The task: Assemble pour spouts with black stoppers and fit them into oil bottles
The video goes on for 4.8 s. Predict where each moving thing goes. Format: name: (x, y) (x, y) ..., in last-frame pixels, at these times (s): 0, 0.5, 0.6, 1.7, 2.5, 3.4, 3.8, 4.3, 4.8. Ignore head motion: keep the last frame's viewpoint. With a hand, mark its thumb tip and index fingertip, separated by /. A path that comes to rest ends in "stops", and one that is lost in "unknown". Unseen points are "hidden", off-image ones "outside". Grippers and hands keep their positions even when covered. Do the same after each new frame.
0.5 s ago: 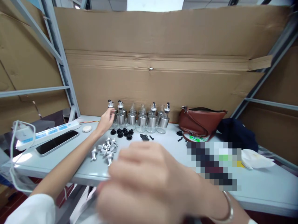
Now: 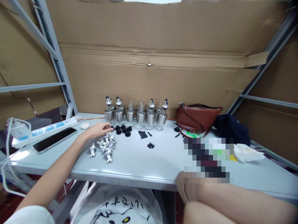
silver pour spout: hidden hidden (105, 128) (136, 147) (135, 150) stops
left hand: (113, 129)/(110, 131) (109, 130)/(108, 130) (109, 125)/(108, 123) (137, 155)/(139, 149) (133, 157)/(134, 149) (131, 156)/(133, 147) stops

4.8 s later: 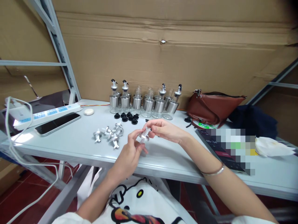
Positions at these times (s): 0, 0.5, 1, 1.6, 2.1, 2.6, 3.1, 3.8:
silver pour spout: (144, 136) (147, 125) (151, 115) (154, 117) (151, 118) (149, 119) (148, 121) (147, 121)
black ribbed stopper: hidden hidden hidden (137, 116) (138, 116) (140, 119) (143, 122) (143, 121)
left hand: (141, 144)/(142, 133) (137, 137)/(134, 124) (133, 117)/(132, 119) (138, 120)/(132, 120) (136, 119)/(135, 118) (140, 122)/(140, 118) (139, 122)/(142, 119) (139, 123)/(142, 121)
right hand: (151, 128)/(144, 131) (154, 117)/(148, 122) (157, 108)/(152, 112) (159, 106)/(156, 114) (154, 116)/(156, 116) (153, 119)/(155, 118) (152, 123)/(155, 121) (149, 122)/(153, 122)

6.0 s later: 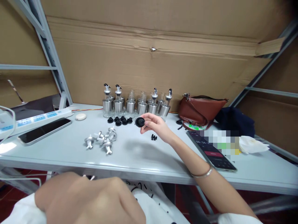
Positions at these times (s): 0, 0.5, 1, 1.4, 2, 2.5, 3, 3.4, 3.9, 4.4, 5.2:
silver pour spout: hidden hidden hidden hidden hidden hidden (140, 128) (139, 116) (131, 120) (132, 119) (134, 123)
black spout lever cap: hidden hidden hidden hidden hidden hidden hidden hidden (151, 126) (149, 119) (142, 122)
right hand: (143, 123)/(141, 120) (142, 124)/(140, 121) (141, 126)/(139, 122) (141, 125)/(140, 121) (141, 129)/(136, 122) (141, 132)/(139, 126) (142, 130)/(142, 124) (142, 124)/(143, 120) (154, 126)/(151, 126) (151, 121)/(150, 122) (143, 125)/(144, 121)

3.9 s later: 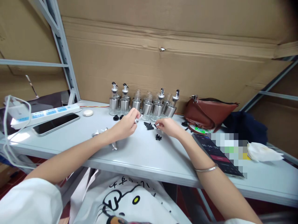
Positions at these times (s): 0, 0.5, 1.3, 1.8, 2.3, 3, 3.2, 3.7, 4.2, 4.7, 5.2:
steel-sleeved glass oil bottle: (136, 104) (136, 104) (136, 104) (136, 104) (136, 104) (136, 104) (136, 104) (136, 104) (136, 105) (140, 102) (145, 138)
silver pour spout: (137, 118) (138, 118) (140, 121) (141, 122) (141, 123) (142, 123) (142, 123) (144, 123) (159, 108) (168, 107) (163, 104)
black ribbed stopper: hidden hidden hidden (136, 123) hidden hidden hidden hidden (155, 109) (165, 111) (160, 108)
black spout lever cap: (156, 126) (155, 118) (148, 121) (147, 121) (147, 122) (147, 124) (146, 124) (150, 123) (161, 111) (171, 101) (170, 97)
left hand: (132, 124)/(138, 120) (139, 121)/(138, 120) (142, 122)/(142, 120) (144, 123)/(144, 123) (145, 123)/(144, 126) (145, 124)/(142, 127) (145, 124)/(143, 127) (146, 126)/(143, 123) (139, 96)/(140, 89) (144, 88)/(142, 85) (151, 123)/(151, 105)
right hand: (159, 126)/(155, 126) (157, 120)/(155, 122) (149, 124)/(150, 120) (148, 123)/(147, 118) (148, 123)/(146, 119) (147, 126)/(146, 121) (147, 126)/(147, 121) (148, 126)/(148, 121) (165, 106)/(165, 108) (171, 105)/(173, 100) (160, 115)/(160, 104)

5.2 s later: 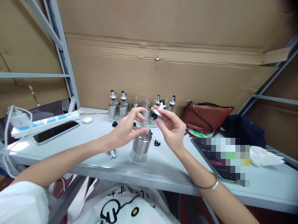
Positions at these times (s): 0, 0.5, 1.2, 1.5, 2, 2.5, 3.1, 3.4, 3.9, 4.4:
steel-sleeved glass oil bottle: (141, 145) (140, 145) (139, 136) (135, 102) (136, 111) stops
silver pour spout: (158, 111) (147, 115) (146, 114) (136, 76) (137, 97) stops
black ribbed stopper: (155, 115) (146, 122) (145, 121) (136, 83) (136, 101) stops
black spout lever cap: (163, 105) (149, 108) (148, 106) (137, 69) (137, 93) stops
silver pour spout: hidden hidden hidden hidden hidden hidden (137, 125) (142, 131) (143, 132) (144, 133)
left hand: (148, 130)/(147, 112) (146, 135)/(146, 119) (145, 123)/(141, 113) (137, 90)/(135, 78) (137, 103)/(136, 97) (124, 115)/(127, 113) (135, 123)/(138, 115) (141, 124)/(143, 119) (140, 134)/(143, 135) (135, 137)/(145, 140)
right hand: (156, 121)/(156, 111) (149, 131)/(143, 118) (151, 129)/(160, 113) (160, 118)/(166, 106) (158, 117)/(159, 111) (157, 119)/(153, 117) (147, 127)/(146, 122) (144, 130)/(143, 129) (147, 132)/(147, 134) (159, 139)/(153, 143)

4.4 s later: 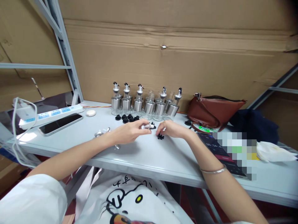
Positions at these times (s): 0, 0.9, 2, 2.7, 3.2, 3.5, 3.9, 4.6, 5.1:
silver pour spout: (148, 126) (145, 127) (148, 120) (150, 115) (150, 115) (150, 115) (151, 114) (151, 117) (149, 120)
small black plug: (159, 135) (153, 121) hidden hidden hidden hidden hidden hidden hidden
black ribbed stopper: hidden hidden (137, 119) (125, 120) (125, 118) (125, 118) (137, 112) (142, 117) (141, 119)
left hand: (138, 130)/(149, 133) (144, 134)/(148, 131) (132, 118)/(135, 110) (126, 118)/(125, 118) (125, 118)/(122, 120) (125, 117)/(123, 120) (132, 112)/(130, 113) (135, 120)/(135, 120) (135, 118)/(136, 118)
right hand: (163, 133)/(156, 137) (154, 119)/(154, 119) (152, 123)/(152, 119) (155, 116)/(155, 115) (156, 114)/(156, 114) (155, 114)/(156, 114) (155, 116)/(155, 114) (155, 120)/(155, 116) (152, 124)/(153, 119)

